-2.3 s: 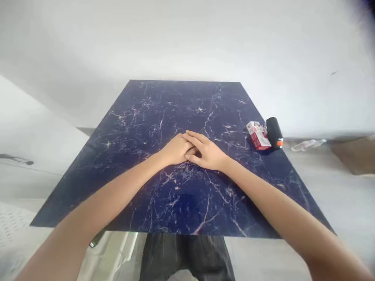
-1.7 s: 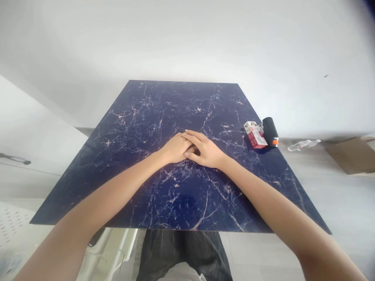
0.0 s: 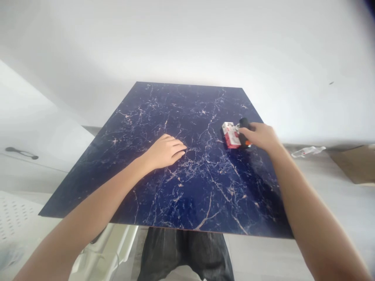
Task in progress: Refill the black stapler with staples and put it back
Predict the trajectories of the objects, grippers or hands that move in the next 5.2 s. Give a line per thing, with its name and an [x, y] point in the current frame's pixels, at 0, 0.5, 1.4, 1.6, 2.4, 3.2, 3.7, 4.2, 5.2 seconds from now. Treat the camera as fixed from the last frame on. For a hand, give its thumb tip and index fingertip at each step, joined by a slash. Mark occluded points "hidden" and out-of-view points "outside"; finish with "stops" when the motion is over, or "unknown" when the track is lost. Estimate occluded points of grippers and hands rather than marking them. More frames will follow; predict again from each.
black stapler with orange button: [244, 132] [151, 129] [146, 130] [147, 126] [139, 126] [140, 127] [129, 128] stops
red and white staple box: [233, 138] [140, 137] [132, 131] hidden hidden hidden [122, 129] [143, 126] hidden
red and white staple box: [233, 146] [139, 145] hidden hidden hidden hidden hidden hidden [120, 131]
small white box with black picture: [228, 126] [141, 123] hidden hidden hidden hidden hidden hidden [140, 118]
left hand: [184, 151]/[186, 150] [133, 119]/[144, 113] [144, 138]/[144, 118] [150, 136]/[147, 114] [133, 130]/[143, 119] [138, 129]/[141, 120] [125, 130]/[130, 124] [147, 131]/[147, 121] [156, 130]/[158, 124]
right hand: [239, 130]/[245, 136] [143, 126]/[152, 129] [155, 124]/[147, 119] [157, 121]/[151, 120] [158, 123]/[152, 121] [156, 126]/[153, 118] [157, 127]/[153, 121] [157, 125]/[153, 125] [177, 130]/[172, 129]

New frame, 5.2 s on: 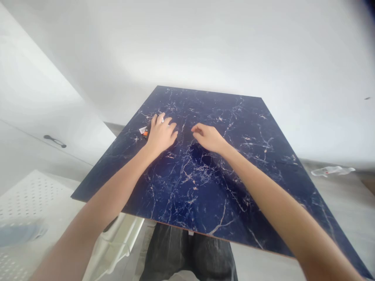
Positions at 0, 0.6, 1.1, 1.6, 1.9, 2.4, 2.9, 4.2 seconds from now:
left hand: [177, 132]/[178, 127] [216, 164]/[220, 155] [212, 165]/[217, 158] stops
right hand: [196, 133]/[191, 132] [212, 173]/[212, 148] [212, 173]/[210, 153] unknown

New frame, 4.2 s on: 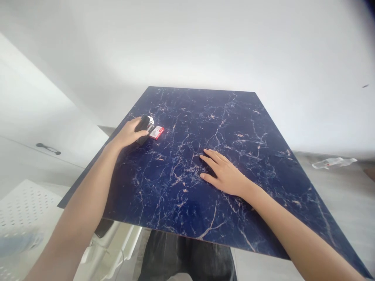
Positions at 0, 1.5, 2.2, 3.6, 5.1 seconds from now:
black stapler with orange button: hidden [187, 153] [188, 155] [192, 158] [192, 156]
silver strip of staples: hidden [197, 165] [207, 169] [211, 172] [209, 157]
right hand: [202, 176]/[199, 156] [214, 161]/[208, 160] [211, 167]/[209, 165] [213, 162]/[207, 157] [214, 160]/[213, 158]

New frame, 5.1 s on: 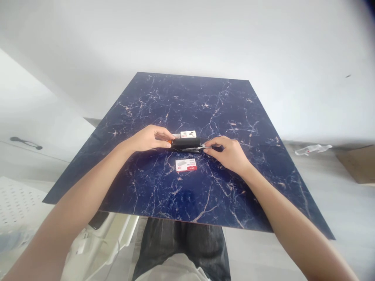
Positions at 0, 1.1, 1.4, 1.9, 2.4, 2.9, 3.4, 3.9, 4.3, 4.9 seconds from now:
black stapler with orange button: [186, 144] [186, 144] [186, 144] [186, 144] [183, 143] [183, 142] [202, 137] [201, 139] [201, 140] [201, 145]
red and white staple box: [186, 165] [186, 165] [186, 165] [186, 165] [186, 165] [186, 165] [188, 166] [176, 150] [189, 154] [190, 162]
left hand: [172, 147]/[175, 139] [172, 146]/[175, 139] [172, 146]/[175, 138] [173, 146]/[175, 139] [174, 151]/[178, 139] [176, 151]/[181, 137] [195, 154]/[197, 139] [180, 158]/[184, 145] [185, 163]/[191, 152] [185, 152]/[187, 145]
right hand: [207, 149]/[206, 147] [206, 148]/[208, 146] [205, 149]/[206, 148] [207, 150]/[204, 149] [216, 147]/[214, 145] [201, 157]/[203, 155] [208, 140]/[211, 140] [199, 153]/[206, 145] [199, 155]/[210, 149] [199, 158]/[208, 150]

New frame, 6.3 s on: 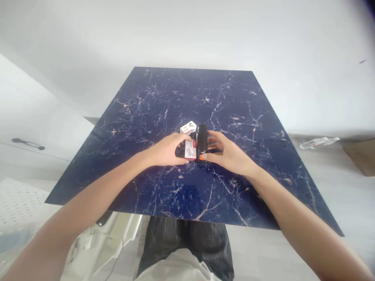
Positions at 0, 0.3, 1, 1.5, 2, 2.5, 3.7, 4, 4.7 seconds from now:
black stapler with orange button: [202, 140] [202, 141] [203, 141] [203, 141] [202, 141] [204, 141] [287, 117] [291, 116] [286, 121]
red and white staple box: [190, 159] [190, 159] [190, 159] [190, 159] [190, 159] [191, 161] [256, 139] [270, 134] [272, 137]
red and white staple box: [190, 148] [190, 148] [190, 150] [190, 150] [190, 150] [191, 149] [267, 123] [271, 124] [271, 127]
small white box with black picture: [188, 128] [188, 128] [191, 130] [186, 132] [191, 133] [192, 133] [266, 111] [269, 113] [264, 115]
left hand: [186, 162]/[191, 143] [187, 161]/[188, 145] [182, 143]/[189, 131] [174, 136]/[180, 135] [172, 146]/[182, 143] [187, 165]/[195, 128] [264, 137]/[267, 110] [263, 137]/[264, 120] [186, 149]/[191, 147]
right hand: [202, 157]/[203, 132] [201, 157]/[204, 133] [202, 157]/[203, 135] [201, 157]/[202, 135] [201, 157]/[203, 135] [198, 160]/[203, 132] [276, 124]/[282, 115] [282, 117]/[293, 105] [193, 166]/[185, 155]

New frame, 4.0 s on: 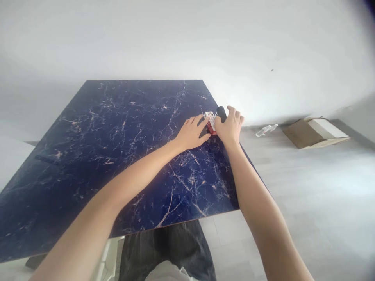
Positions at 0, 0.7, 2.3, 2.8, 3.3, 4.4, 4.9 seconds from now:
black stapler with orange button: [221, 116] [213, 122] [213, 122] [213, 122] [213, 122] [80, 132] [89, 130]
red and white staple box: [213, 133] [207, 136] [207, 136] [207, 136] [207, 136] [75, 151] hidden
red and white staple box: [212, 124] [204, 128] [204, 128] [204, 128] [204, 128] [73, 141] [74, 138]
small white box with black picture: [209, 116] [198, 119] [198, 119] [198, 119] [198, 119] [77, 127] [81, 126]
left hand: [210, 136]/[209, 121] [143, 159]/[150, 156] [130, 200]/[137, 204] unknown
right hand: [220, 118]/[226, 107] [150, 175]/[142, 166] [153, 171]/[146, 163] [154, 173]/[146, 163] [173, 142]/[168, 133] [80, 128]/[97, 119] [95, 114]/[99, 122]

